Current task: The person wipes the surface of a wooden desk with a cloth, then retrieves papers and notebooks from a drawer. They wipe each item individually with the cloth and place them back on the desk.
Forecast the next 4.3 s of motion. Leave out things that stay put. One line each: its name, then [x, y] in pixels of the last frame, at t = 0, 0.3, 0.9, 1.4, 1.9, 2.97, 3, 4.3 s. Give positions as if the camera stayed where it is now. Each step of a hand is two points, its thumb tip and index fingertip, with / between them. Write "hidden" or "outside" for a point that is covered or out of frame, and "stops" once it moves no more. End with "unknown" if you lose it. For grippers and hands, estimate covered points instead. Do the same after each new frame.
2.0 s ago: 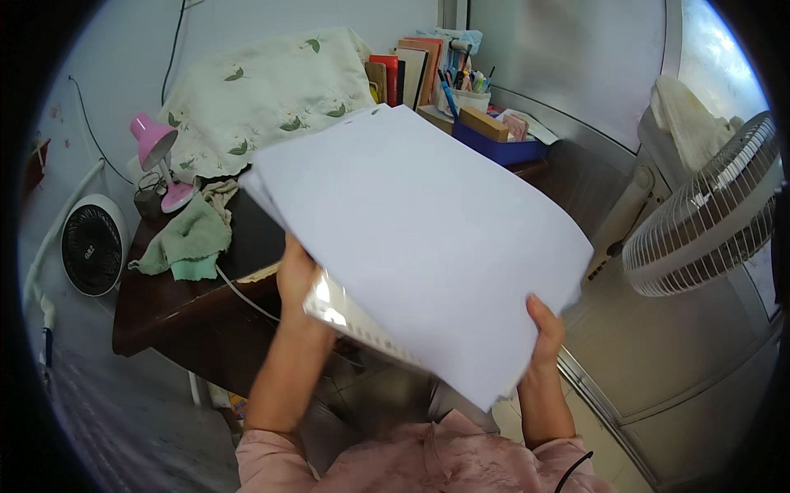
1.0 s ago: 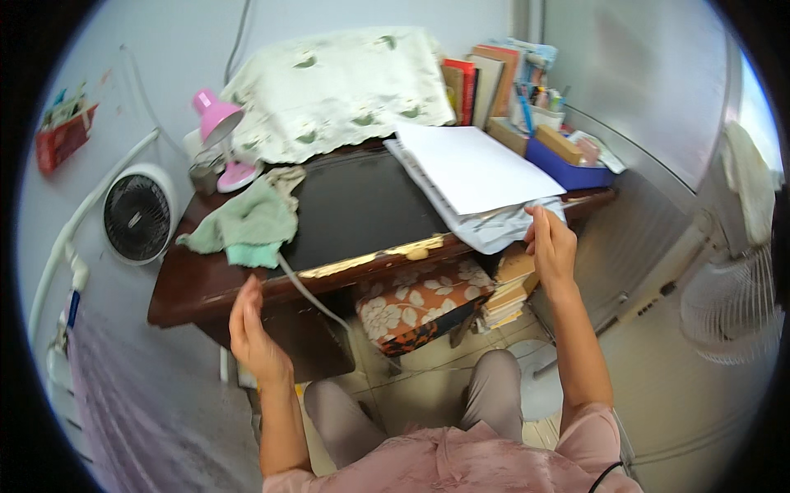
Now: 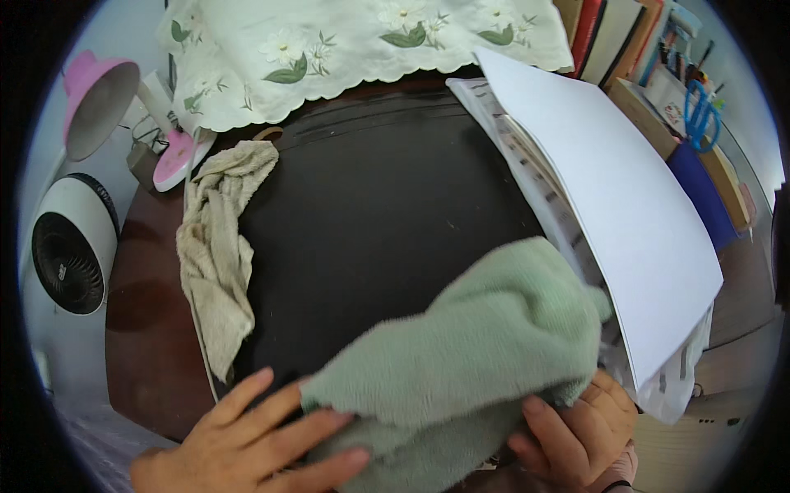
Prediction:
green cloth: [469, 364] [430, 307] [382, 169] [675, 253] [622, 169] [511, 143] [540, 152] [650, 255]
large white paper sheets: [611, 203] [611, 203] [611, 203] [611, 203] [589, 155] [601, 221] [599, 221] [560, 218]
left hand: outside/[338, 433] [191, 366]/[182, 312] [222, 351]/[205, 306] [368, 372]/[350, 268] [574, 336]/[566, 256] [593, 385]/[578, 296] [594, 384]/[578, 296] [471, 120]/[462, 127]
right hand: [506, 447]/[520, 403] [389, 440]/[406, 356] [340, 227]/[368, 165] [638, 304]/[669, 242] [590, 187]/[611, 157] [519, 204]/[517, 159] [527, 203]/[528, 163] [633, 323]/[653, 257]

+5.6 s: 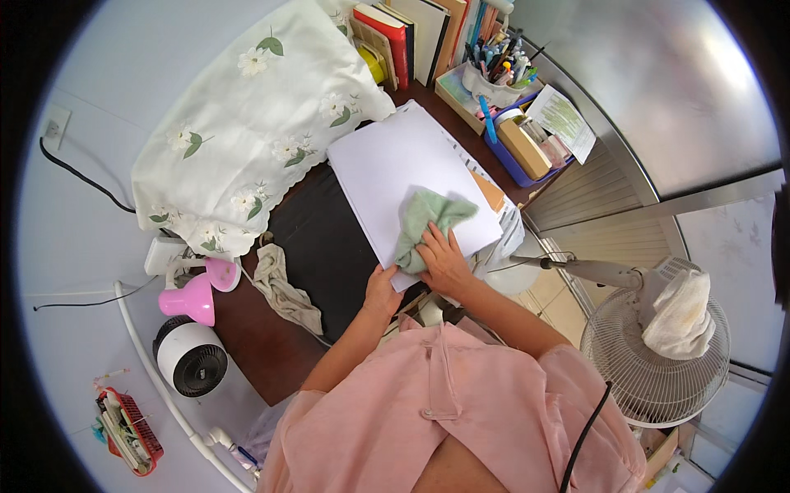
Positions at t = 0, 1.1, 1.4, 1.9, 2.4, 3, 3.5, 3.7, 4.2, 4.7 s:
green cloth: [428, 224] [436, 144] [445, 159] [428, 191] [448, 198] [419, 224] [435, 226] [474, 178] [460, 220] [507, 214]
large white paper sheets: [411, 195] [437, 231] [442, 229] [337, 231] [306, 266] [301, 258] stops
white loose-leaf paper pack: hidden hidden hidden [412, 202] [412, 202] [412, 202] [427, 198] [424, 207] [427, 204] [444, 137]
left hand: [397, 260]/[398, 251] [413, 295]/[416, 287] [407, 293]/[411, 285] [328, 304]/[327, 293] [290, 340]/[280, 332] [368, 213]/[366, 215] [374, 207]/[370, 211] [373, 205]/[377, 208] [382, 215]/[384, 213] [415, 194]/[420, 180]
right hand: [428, 270]/[423, 242] [412, 182]/[422, 164] [445, 190]/[458, 166] [441, 230]/[446, 206] [435, 243]/[440, 217] [422, 264]/[430, 242] [436, 267]/[438, 242] [455, 201]/[466, 183] [458, 259]/[464, 232] [513, 221]/[520, 214]

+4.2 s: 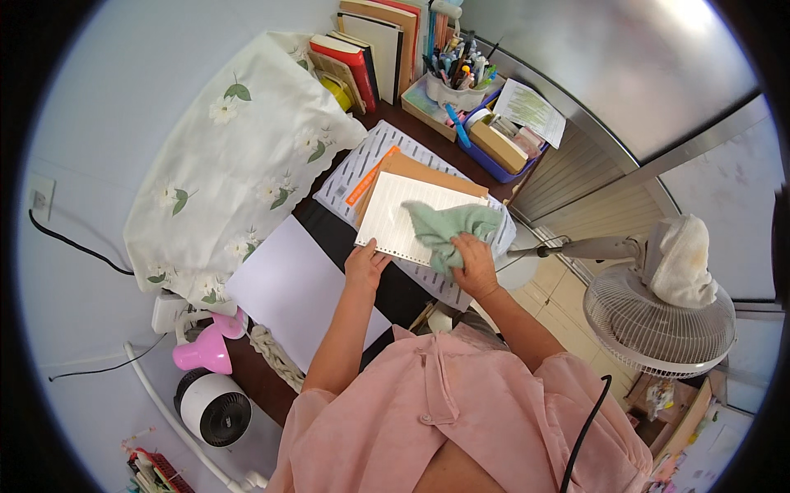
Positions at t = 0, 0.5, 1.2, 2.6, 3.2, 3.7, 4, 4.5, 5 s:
green cloth: [449, 228] [493, 213] [407, 225] [472, 207] [458, 201] [435, 218] [438, 175] [476, 192] [498, 203]
white loose-leaf paper pack: [413, 219] [416, 154] [419, 200] [409, 227] [304, 314] stops
brown notebook: hidden [444, 218] [444, 218] [444, 218] [444, 218] [412, 202] [418, 200] [422, 211] [464, 182]
left hand: [373, 238]/[374, 236] [399, 212]/[402, 198] [410, 261]/[411, 258] [408, 252]/[411, 248] [298, 331]/[289, 326] [363, 221]/[356, 216] [370, 225]/[368, 226] [387, 245]/[388, 243] [428, 241]/[439, 227]
right hand: [455, 266]/[455, 239] [500, 218]/[505, 209] [425, 259]/[412, 236] [463, 237]/[469, 212] [456, 233]/[465, 209] [443, 248]/[443, 225] [421, 202]/[427, 181] [469, 217]/[478, 198] [505, 204]/[508, 199]

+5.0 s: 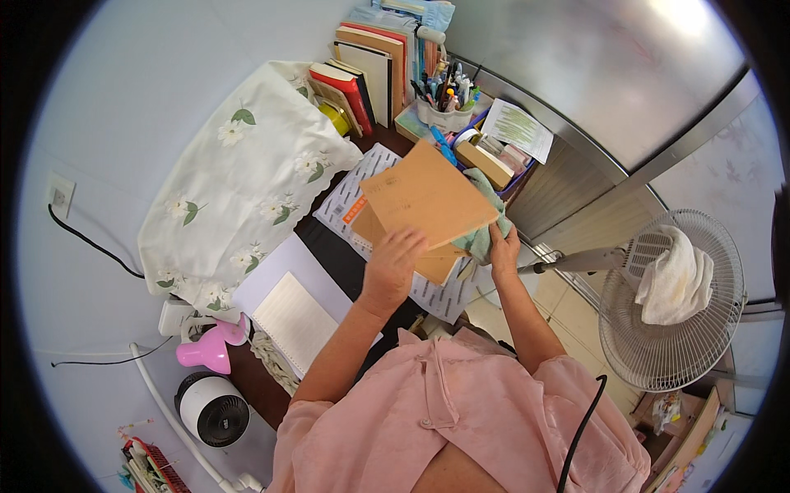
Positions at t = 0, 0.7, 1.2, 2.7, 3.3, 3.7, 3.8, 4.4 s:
green cloth: [486, 219] [435, 205] [424, 243] [403, 230] [404, 210] [483, 212] [484, 213] [466, 213]
brown notebook: [428, 197] [412, 229] [410, 227] [300, 322] [293, 328] stops
brown notebook: [426, 253] [426, 253] [426, 253] [426, 253] [427, 220] [403, 206] [392, 190] [412, 223]
left hand: [412, 254]/[422, 242] [402, 282]/[404, 278] [381, 274]/[405, 272] [315, 323]/[308, 316] [393, 271]/[392, 271] [368, 234]/[370, 232] [364, 219]/[364, 215] [394, 282]/[387, 276]
right hand: [493, 220]/[497, 215] [437, 236]/[438, 213] [440, 280]/[434, 255] [409, 271]/[401, 248] [399, 240]/[397, 217] [484, 219]/[496, 208] [486, 216]/[497, 208] [463, 240]/[474, 216]

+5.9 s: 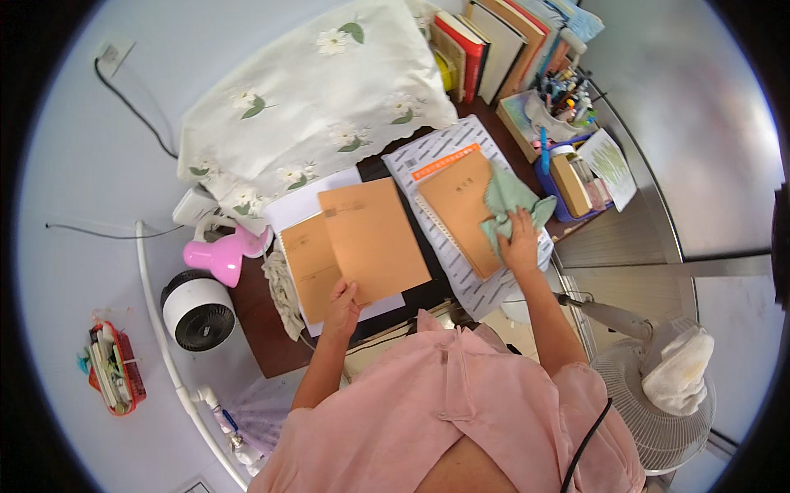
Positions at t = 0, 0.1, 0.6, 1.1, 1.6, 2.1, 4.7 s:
green cloth: [512, 203] [508, 192] [513, 186] [505, 211] [521, 219] [541, 228] [516, 197]
brown notebook: [373, 240] [344, 252] [328, 261] [332, 256] [332, 256] [332, 256] hidden
brown notebook: [467, 212] [467, 212] [467, 212] [485, 203] [497, 200] [553, 144] [327, 257]
brown notebook: hidden hidden hidden hidden hidden [500, 212] [482, 199]
left hand: [355, 286]/[359, 274] [331, 292]/[332, 279] [314, 301]/[310, 291] [408, 250]/[413, 249] [456, 213]/[452, 217] [466, 167]/[470, 156] [411, 244]/[414, 239]
right hand: [502, 236]/[511, 213] [493, 218]/[505, 196] [497, 208]/[507, 188] [502, 244]/[513, 223] [501, 250]/[513, 230] [540, 235]/[548, 228] [509, 204]/[528, 192]

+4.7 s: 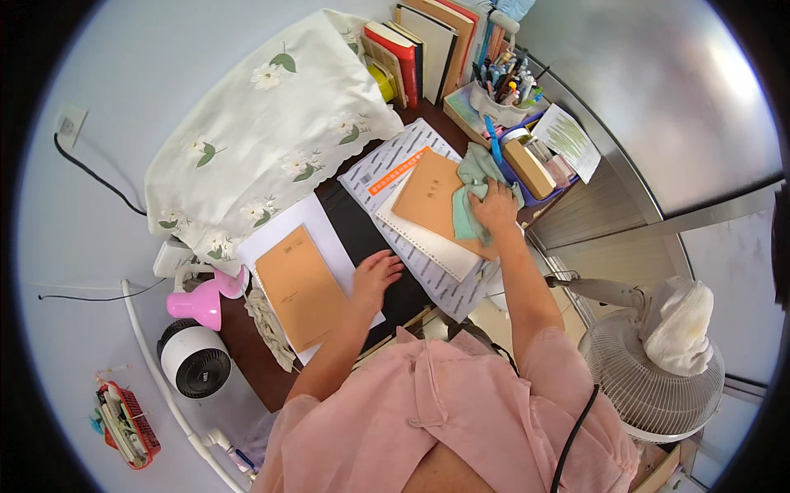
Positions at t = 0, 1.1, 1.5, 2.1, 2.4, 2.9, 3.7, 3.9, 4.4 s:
green cloth: [479, 191] [474, 201] [456, 211] [524, 226] [491, 226] [446, 191] [433, 169] [406, 189] [450, 216]
brown notebook: [442, 201] [437, 211] [450, 204] [445, 205] [434, 222] [434, 180] [439, 179] [438, 180] [448, 189]
left hand: [381, 259]/[384, 253] [439, 252]/[436, 248] [441, 243]/[441, 239] [404, 235]/[411, 222] [411, 267]/[408, 264] [424, 272]/[417, 269] [417, 226]/[401, 226] [416, 228]/[400, 228] [415, 228]/[406, 227]
right hand: [473, 200]/[491, 184] [464, 218]/[475, 203] [458, 227]/[470, 215] [538, 212]/[531, 211] [488, 239]/[498, 221] [438, 222]/[441, 197] [409, 203]/[409, 180] [417, 224]/[410, 199] [454, 258]/[452, 232]

